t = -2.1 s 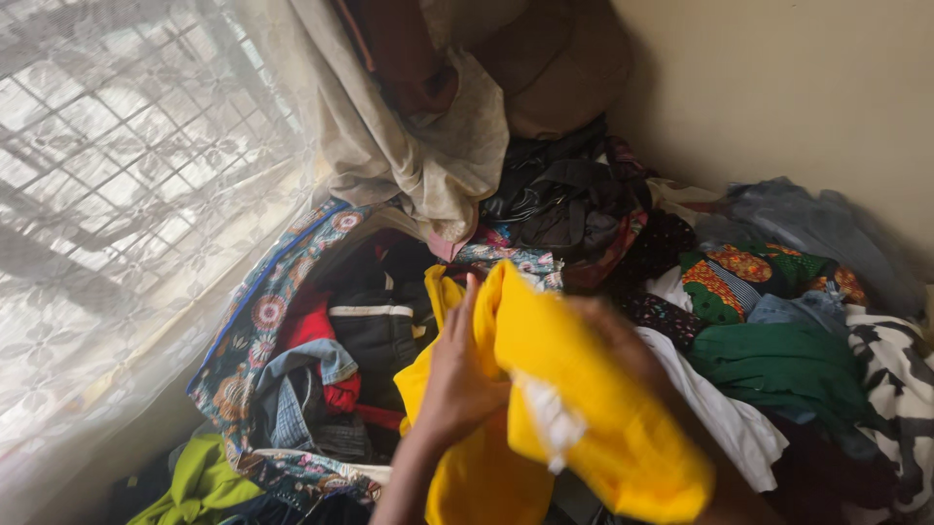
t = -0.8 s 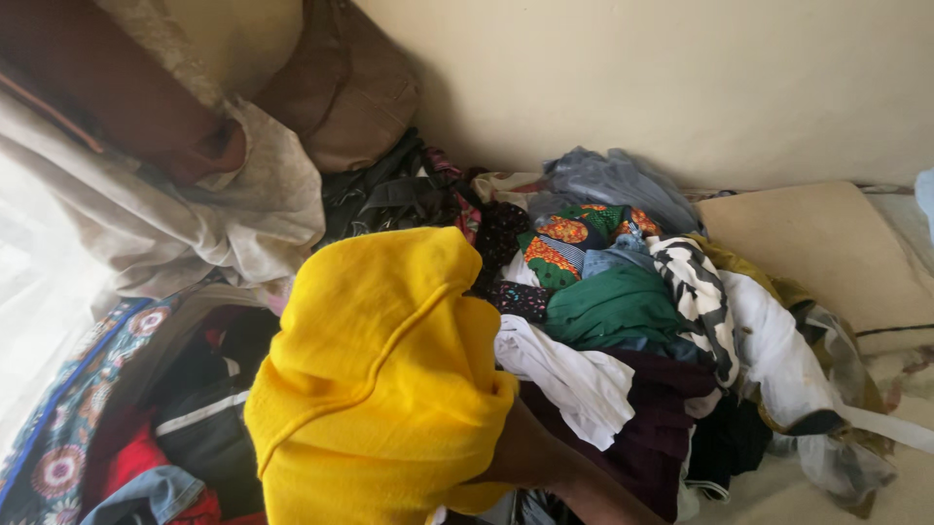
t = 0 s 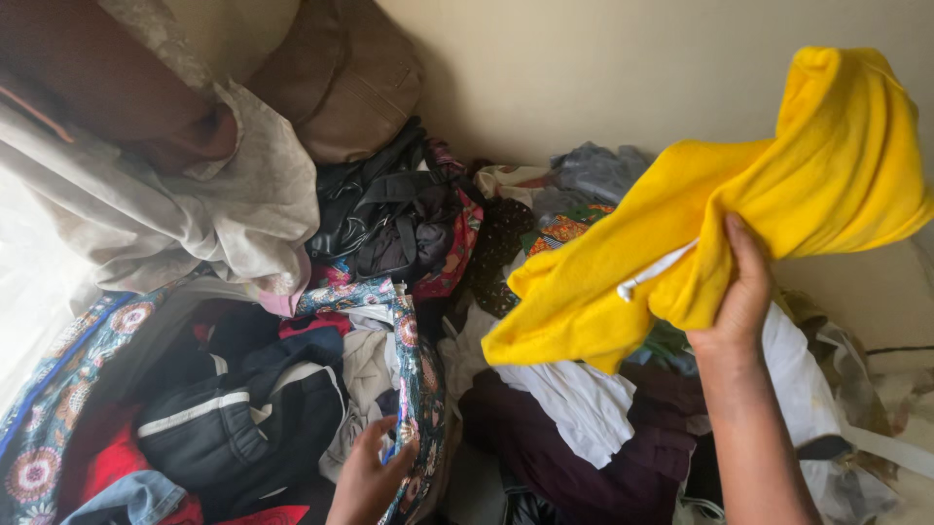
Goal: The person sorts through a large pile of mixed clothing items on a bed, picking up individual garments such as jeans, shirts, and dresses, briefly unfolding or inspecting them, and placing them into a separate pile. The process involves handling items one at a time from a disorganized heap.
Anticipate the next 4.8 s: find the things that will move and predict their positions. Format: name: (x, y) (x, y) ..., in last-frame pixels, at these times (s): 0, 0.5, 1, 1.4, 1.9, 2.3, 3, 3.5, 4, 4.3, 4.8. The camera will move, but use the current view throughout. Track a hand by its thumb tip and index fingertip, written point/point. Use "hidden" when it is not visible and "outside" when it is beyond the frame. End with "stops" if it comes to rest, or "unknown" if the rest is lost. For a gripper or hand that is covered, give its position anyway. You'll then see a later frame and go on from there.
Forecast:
yellow sweatshirt: (715, 226) (515, 282) (518, 271) stops
light blue jeans: (128, 500) (128, 500) (128, 500) (128, 500) (128, 500) outside (251, 496) (275, 429) (264, 449) (256, 451) (237, 495)
left hand: (414, 443)/(392, 420) (420, 464)/(395, 426) (415, 484)/(413, 453) outside outside outside (195, 503)/(201, 430) outside/(141, 473) (112, 484)/(141, 462) (83, 494)/(113, 467) (155, 485)/(172, 450)
right hand: (737, 222)/(721, 196) (512, 292)/(545, 267) (404, 416)/(404, 380) (389, 418)/(390, 366) (346, 431)/(335, 383) (341, 422)/(333, 376) (277, 500)/(272, 453) (276, 407)/(276, 396) (327, 400)/(326, 391) (361, 375)/(353, 372) (315, 453)/(326, 438)

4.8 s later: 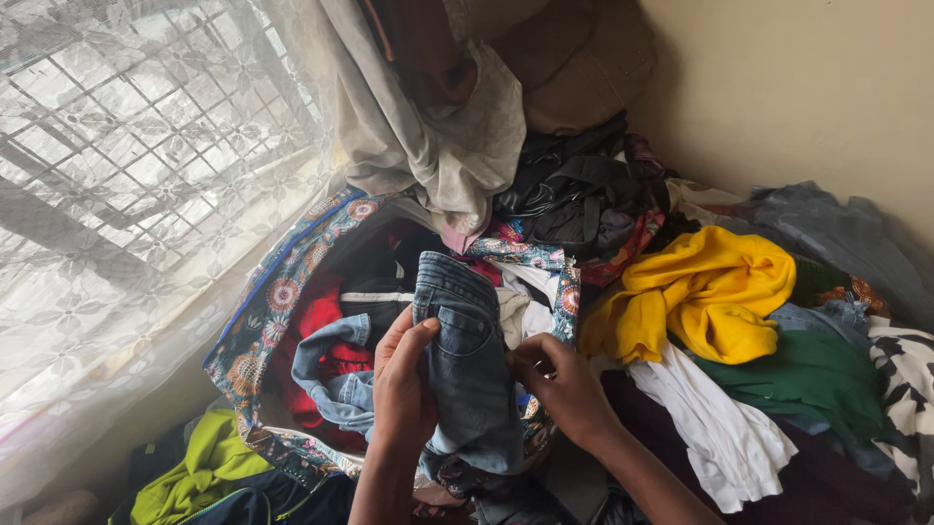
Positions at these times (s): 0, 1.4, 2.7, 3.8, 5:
light blue jeans: (460, 365) (606, 315) (566, 355) (797, 404) (746, 376)
left hand: (431, 324)/(446, 305) (629, 362)/(574, 259) (513, 359)/(519, 338) (643, 408)/(645, 393) (480, 431)/(460, 427)
right hand: (514, 363)/(520, 356) (521, 402)/(530, 333) (575, 399)/(561, 372) (744, 455)/(767, 423) (523, 381)/(509, 353)

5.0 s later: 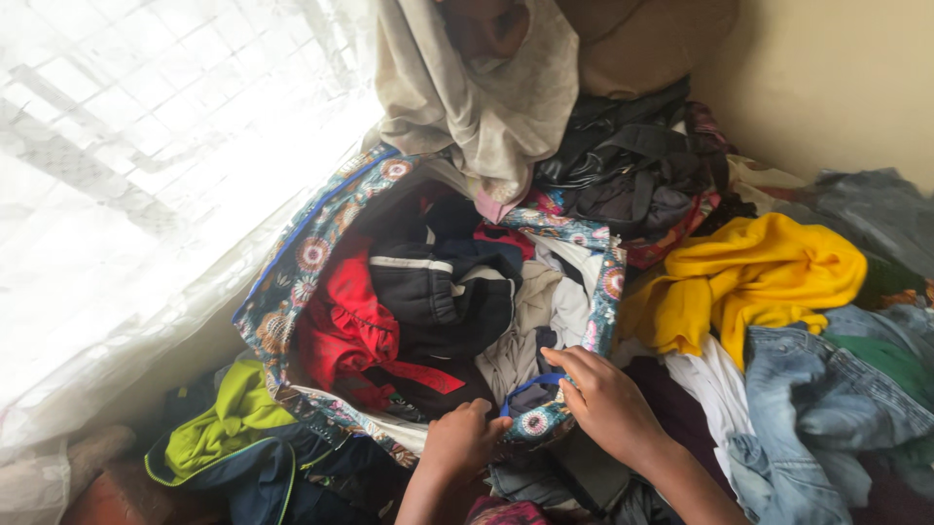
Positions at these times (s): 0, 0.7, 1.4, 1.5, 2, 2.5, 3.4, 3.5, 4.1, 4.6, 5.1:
red patterned dress: (350, 324) (345, 294) (418, 300) (439, 301) (473, 310) (460, 313) (480, 302) (487, 292) (446, 345) (438, 321) (551, 304)
left hand: (506, 423)/(484, 416) (389, 321)/(330, 298) (521, 319)/(510, 281) (530, 318)/(516, 275) (476, 374)/(450, 329) (453, 298)/(455, 300) (473, 342)/(483, 347) (432, 313)/(445, 299) (422, 330)/(426, 319) (416, 293)/(445, 263) (423, 325)/(444, 300)
right hand: (560, 384)/(547, 351) (539, 348)/(526, 317) (498, 387)/(505, 341) (529, 340)/(531, 314) (585, 311)/(568, 294) (566, 329)/(601, 279) (579, 285)/(578, 250) (574, 284)/(577, 239) (499, 430)/(494, 375) (459, 424)/(512, 290) (699, 283)/(680, 246)

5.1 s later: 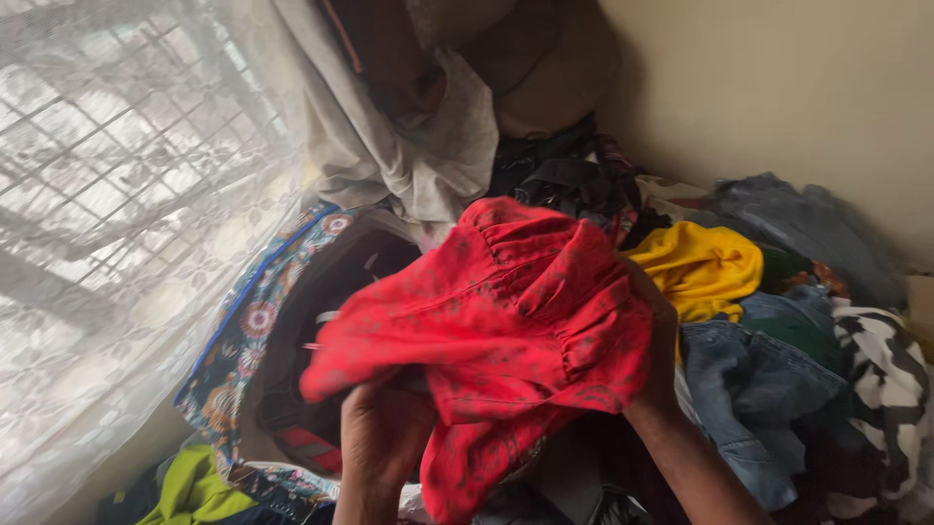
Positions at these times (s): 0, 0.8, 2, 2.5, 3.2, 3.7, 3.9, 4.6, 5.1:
red patterned dress: (504, 328) (654, 348) outside outside (808, 406) stops
black track pants with white stripe: (412, 320) (412, 320) (412, 320) (412, 320) (412, 320) (412, 320) (388, 320) (412, 354) (448, 344)
left hand: (387, 371)/(403, 342) (617, 372)/(592, 314) (686, 425)/(683, 400) (610, 435)/(607, 418) (477, 404)/(473, 390) (407, 355)/(395, 323) (392, 356)/(377, 325) (355, 359)/(341, 339) (360, 365)/(351, 346)
right hand: (623, 286)/(602, 257) (703, 340)/(672, 272) (870, 464)/outside (825, 409)/(849, 386) (623, 335)/(615, 306) (557, 338)/(547, 313) (552, 334)/(543, 307) (485, 367)/(501, 304) (535, 304)/(529, 308)

